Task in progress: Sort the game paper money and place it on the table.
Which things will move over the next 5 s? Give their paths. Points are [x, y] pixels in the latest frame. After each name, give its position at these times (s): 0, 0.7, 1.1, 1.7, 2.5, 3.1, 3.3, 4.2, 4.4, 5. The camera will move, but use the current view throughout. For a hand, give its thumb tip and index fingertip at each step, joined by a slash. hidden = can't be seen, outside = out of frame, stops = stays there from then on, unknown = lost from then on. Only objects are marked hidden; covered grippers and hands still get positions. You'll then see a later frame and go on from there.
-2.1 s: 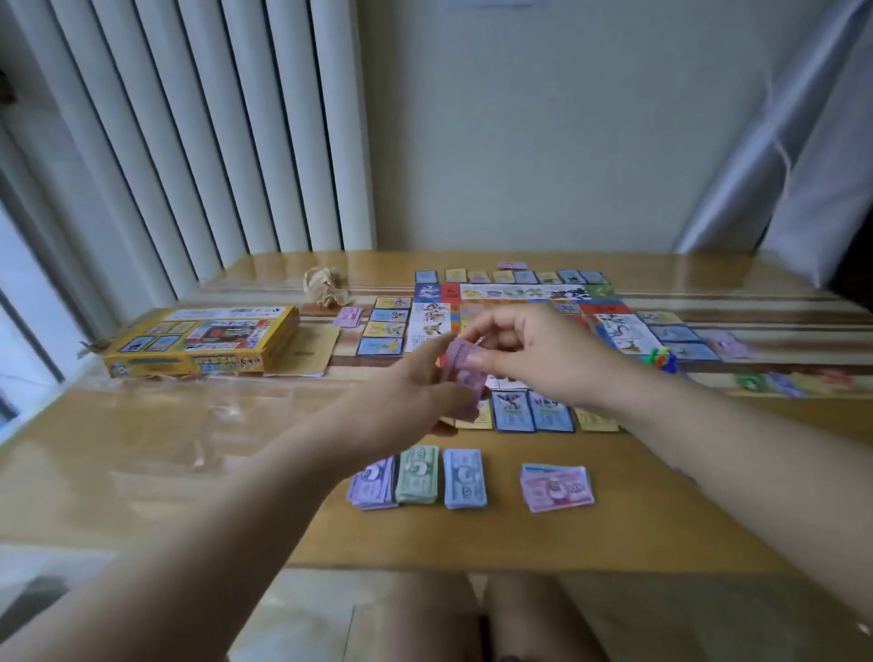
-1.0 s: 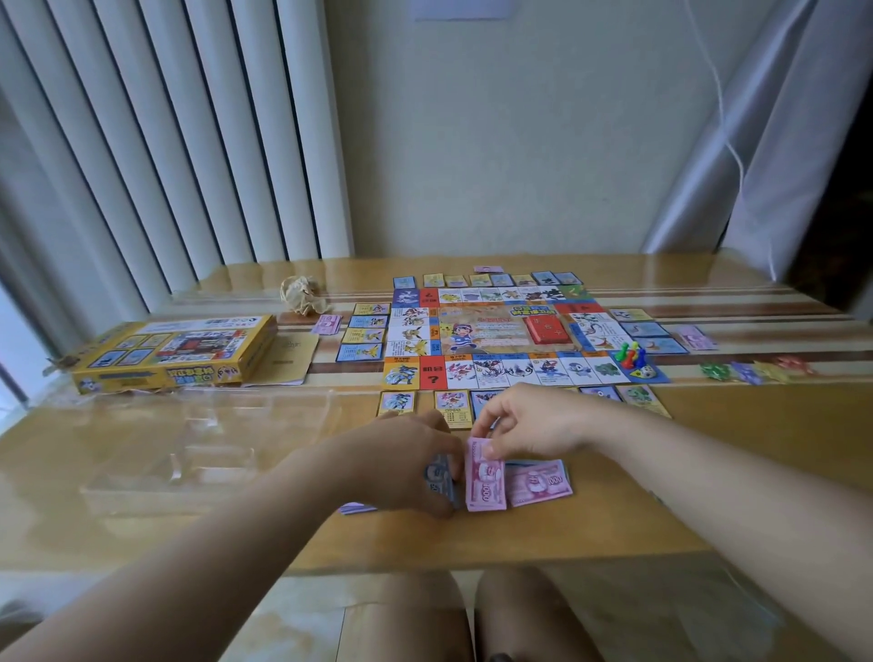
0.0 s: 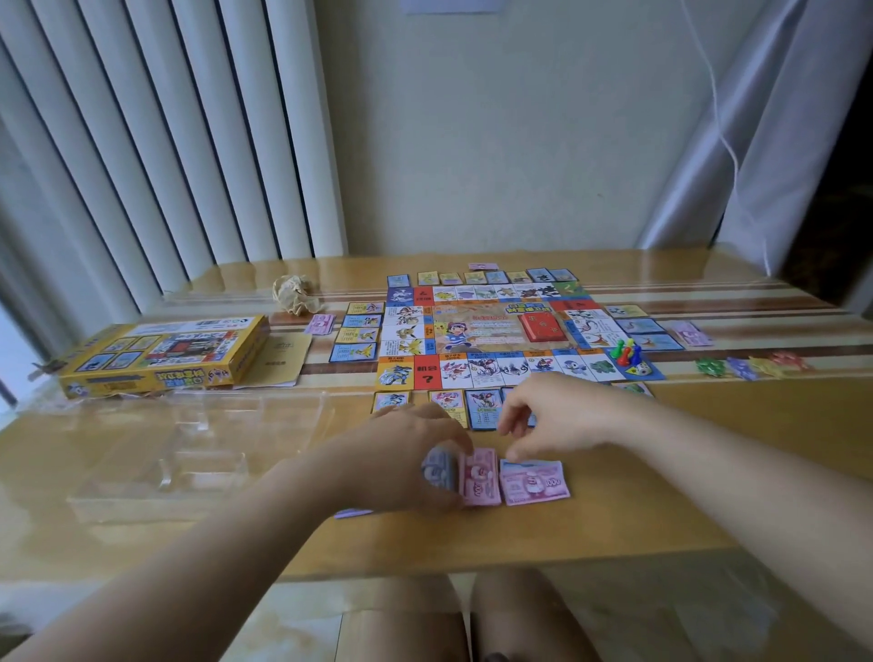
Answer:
small pile of mixed paper money: [533, 482] [555, 470] [565, 474] [571, 482] [579, 491] stops
bunch of green star tokens: [711, 367] [711, 367] [711, 367] [711, 367] [711, 367] [711, 367] [711, 367] [707, 356] [718, 316] [684, 350]
left hand: [472, 493]/[481, 441] [494, 491]/[491, 468] [546, 458]/[555, 441] [536, 475]/[548, 456] [632, 436]/[633, 429] [701, 408]/[693, 409] [705, 409]/[694, 412] [699, 408]/[695, 404] [702, 347]/[691, 338] [686, 339]/[699, 342]
right hand: [497, 456]/[492, 431] [564, 450]/[568, 456] [558, 473]/[554, 452] [568, 463]/[543, 450] [671, 361]/[660, 353] [695, 375]/[705, 358] [694, 373]/[706, 357] [699, 368]/[713, 363] [696, 332]/[692, 323] [681, 337]/[671, 327]

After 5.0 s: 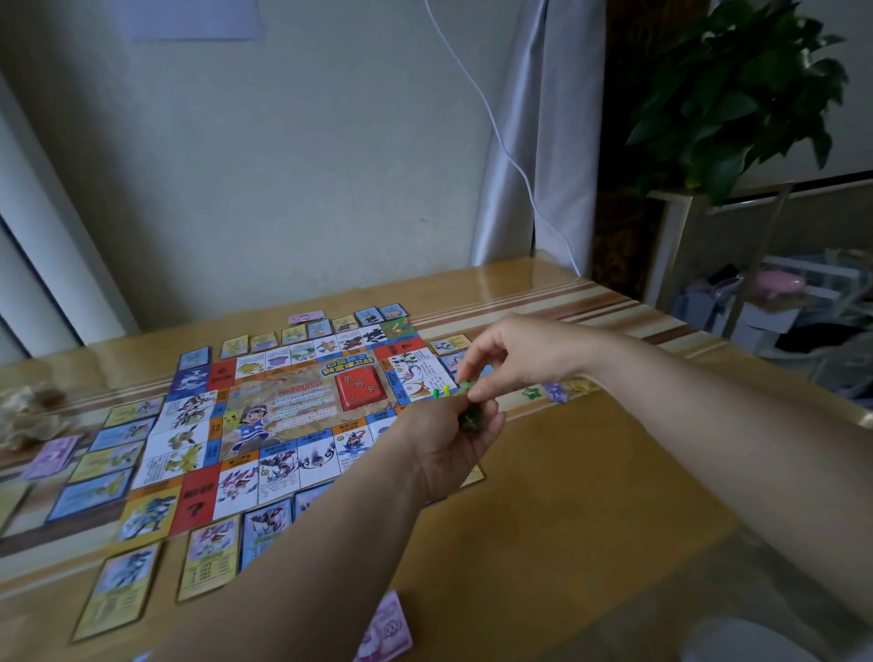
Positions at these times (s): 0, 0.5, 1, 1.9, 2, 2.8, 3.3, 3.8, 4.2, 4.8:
bunch of green star tokens: [471, 412] [450, 406] [440, 401] [441, 402] [443, 401] [466, 483] [472, 545] [446, 543] [323, 532] [295, 587]
green star token: [532, 393] [532, 393] hidden hidden hidden hidden [579, 597] [575, 586] [440, 611] [365, 646]
left hand: [478, 392]/[490, 393] [452, 388]/[476, 390] [440, 384]/[467, 384] [444, 386]/[471, 385] [446, 385]/[473, 384] [471, 447]/[499, 449] [475, 489]/[512, 497] [453, 491]/[489, 491] [340, 477]/[368, 477] [321, 521]/[349, 532]
right hand: [468, 395]/[460, 382] [525, 393]/[523, 392] [529, 399]/[534, 386] [529, 401]/[532, 387] [527, 401]/[532, 390] [562, 549]/[564, 541] [572, 607]/[566, 581] [576, 603]/[562, 574] [422, 603]/[412, 601] [312, 539]/[307, 487]

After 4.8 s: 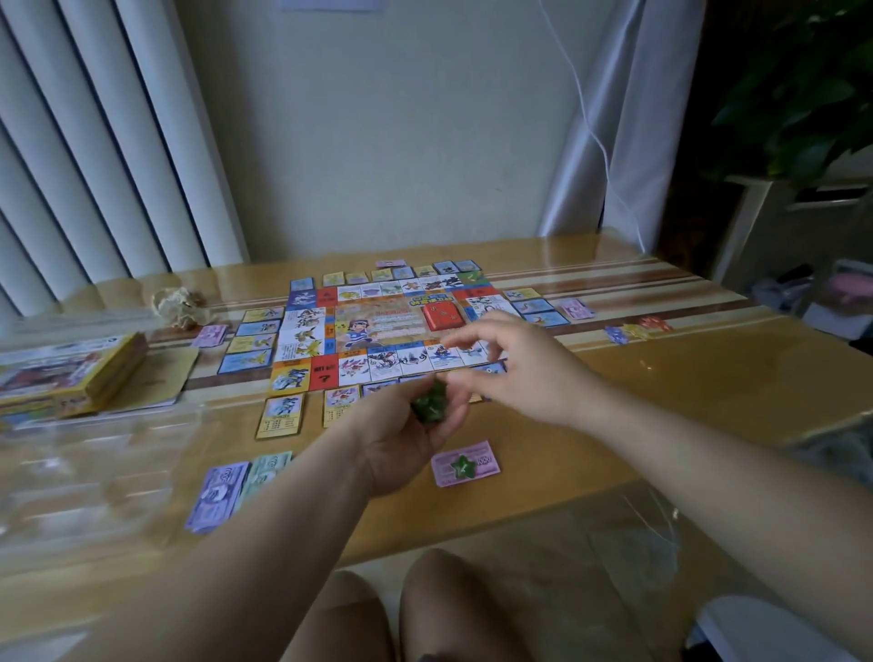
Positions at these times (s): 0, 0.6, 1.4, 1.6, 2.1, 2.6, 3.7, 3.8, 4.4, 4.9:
bunch of green star tokens: [430, 403] [442, 381] [505, 270] [509, 267] [498, 270] [396, 264] [296, 256] [288, 255] [148, 283] [84, 312]
green star token: hidden hidden [524, 251] [577, 279] [576, 309] stops
left hand: [439, 375]/[462, 382] [450, 373]/[476, 369] [506, 267]/[528, 263] [512, 262]/[528, 258] [504, 262]/[508, 265] [407, 243]/[413, 242] [308, 248]/[314, 244] [302, 245]/[306, 242] [165, 255]/[171, 261] [92, 292]/[113, 287]
right hand: [444, 372]/[438, 343] [438, 383]/[421, 363] [523, 254]/[526, 249] [578, 278]/[574, 278] [558, 262]/[558, 264] [403, 252]/[405, 246] [387, 240]/[389, 244] [362, 222]/[363, 228] [157, 264]/[152, 260] [189, 317]/[190, 317]

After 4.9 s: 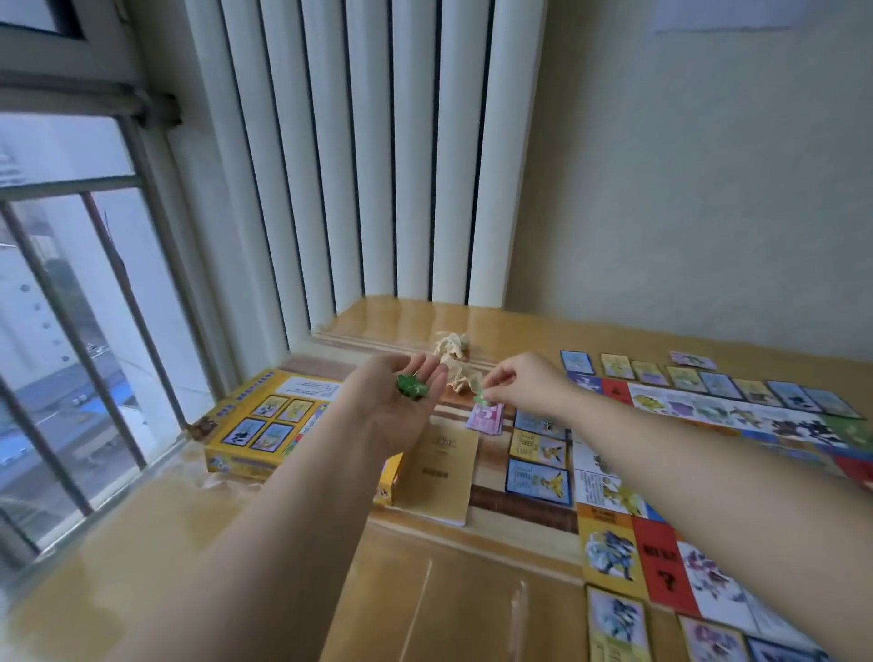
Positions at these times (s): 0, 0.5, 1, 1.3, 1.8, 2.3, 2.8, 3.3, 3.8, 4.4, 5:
bunch of green star tokens: [411, 386] [455, 407] [743, 588] outside outside outside stops
left hand: [418, 359]/[440, 359] [469, 404]/[484, 370] [776, 610]/[849, 605] outside outside outside outside outside outside outside outside
right hand: [481, 394]/[479, 391] [494, 379]/[481, 362] [775, 628]/[718, 579] outside outside outside outside outside outside outside outside

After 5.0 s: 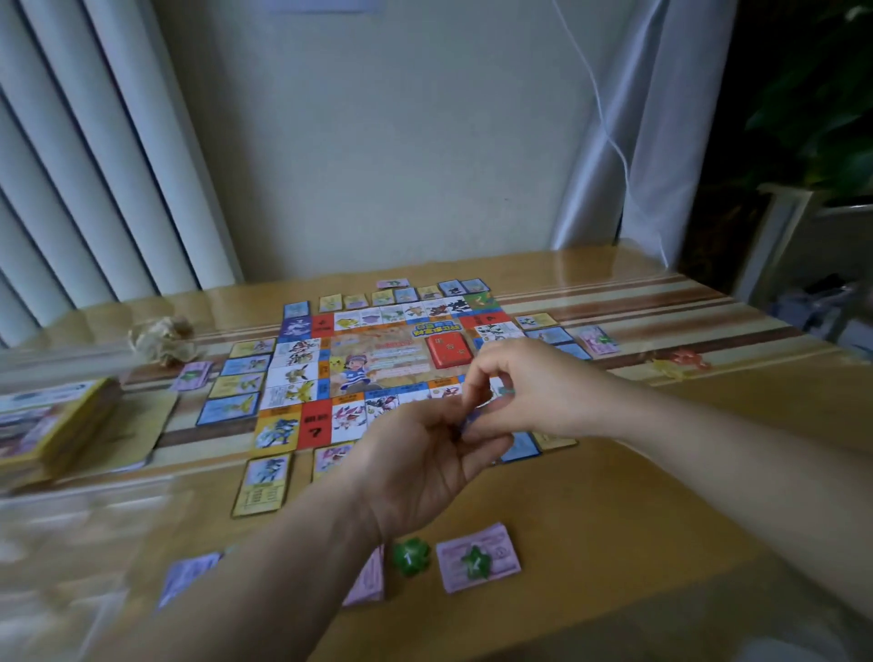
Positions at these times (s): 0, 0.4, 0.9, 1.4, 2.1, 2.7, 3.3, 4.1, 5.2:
bunch of blue star tokens: [471, 416] [407, 455] [392, 460] [448, 447] [516, 364] [481, 369] [323, 321] [269, 288] [63, 366]
blue star token: hidden hidden [508, 532] [510, 553] stops
left hand: [474, 410]/[509, 397] [413, 442]/[444, 436] [403, 465]/[427, 449] [460, 457]/[470, 459] [519, 360]/[539, 348] [491, 359]/[504, 356] [340, 301]/[352, 298] [271, 290]/[288, 275] [77, 364]/[99, 339]
right hand: [457, 435]/[462, 410] [405, 439]/[405, 437] [496, 534]/[500, 537] [466, 437]/[467, 440] [598, 322]/[603, 318] [487, 354]/[481, 349] [385, 278]/[388, 280] [365, 244]/[369, 248] [179, 367]/[181, 362]

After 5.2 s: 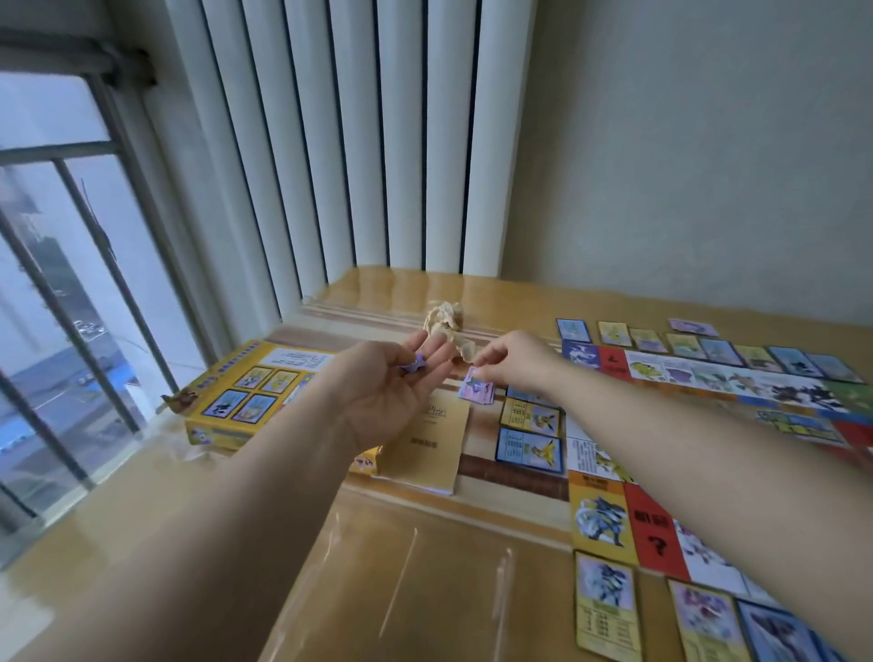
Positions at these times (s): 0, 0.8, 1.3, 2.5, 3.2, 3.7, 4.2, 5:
bunch of blue star tokens: [413, 364] outside outside hidden hidden hidden hidden hidden
blue star token: [475, 378] [534, 447] [534, 447] hidden hidden hidden hidden hidden
left hand: [421, 363]/[444, 340] outside outside outside outside outside outside outside
right hand: [471, 373]/[469, 366] outside outside outside outside outside outside outside

